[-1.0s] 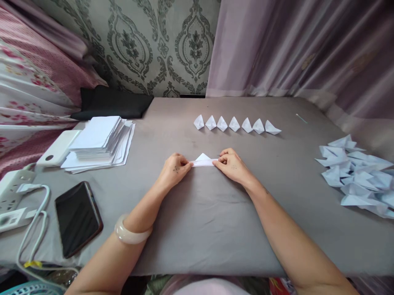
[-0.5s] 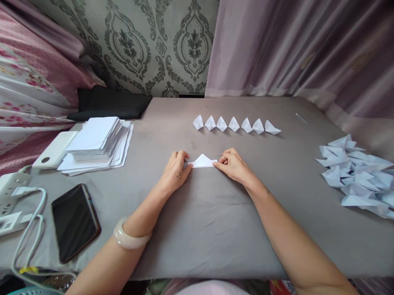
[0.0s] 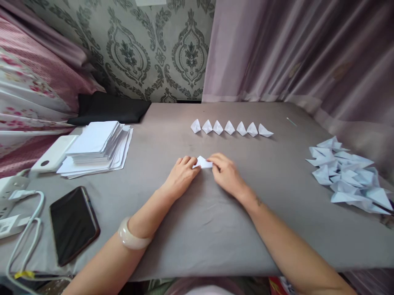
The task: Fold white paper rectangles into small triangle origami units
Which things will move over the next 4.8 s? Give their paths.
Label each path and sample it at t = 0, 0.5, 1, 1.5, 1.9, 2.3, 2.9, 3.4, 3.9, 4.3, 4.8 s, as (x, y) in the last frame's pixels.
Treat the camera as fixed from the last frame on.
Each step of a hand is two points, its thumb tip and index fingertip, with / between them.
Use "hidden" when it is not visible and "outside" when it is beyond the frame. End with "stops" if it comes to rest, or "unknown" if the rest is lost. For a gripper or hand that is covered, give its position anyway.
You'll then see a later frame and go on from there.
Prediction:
white folded paper piece: (203, 163) (199, 163) (204, 163) (206, 157) (208, 160) (212, 158) (210, 158) (207, 165) (205, 171) (202, 175) (209, 169)
left hand: (197, 172)/(201, 169) (183, 178)/(192, 171) (203, 171)/(198, 166) (202, 155)/(203, 158) (203, 160)/(206, 160) (204, 163)/(208, 159) (207, 163)/(208, 155) (208, 165)/(208, 155) (204, 160)/(210, 157) (200, 158)/(202, 160) (206, 160)/(207, 160)
right hand: (216, 164)/(205, 162) (201, 177)/(196, 167) (218, 171)/(209, 167) (225, 156)/(221, 150) (216, 161)/(216, 159) (217, 165)/(214, 165) (216, 168)/(212, 151) (213, 161)/(209, 157) (211, 166)/(208, 165) (206, 166)/(204, 168) (213, 160)/(211, 165)

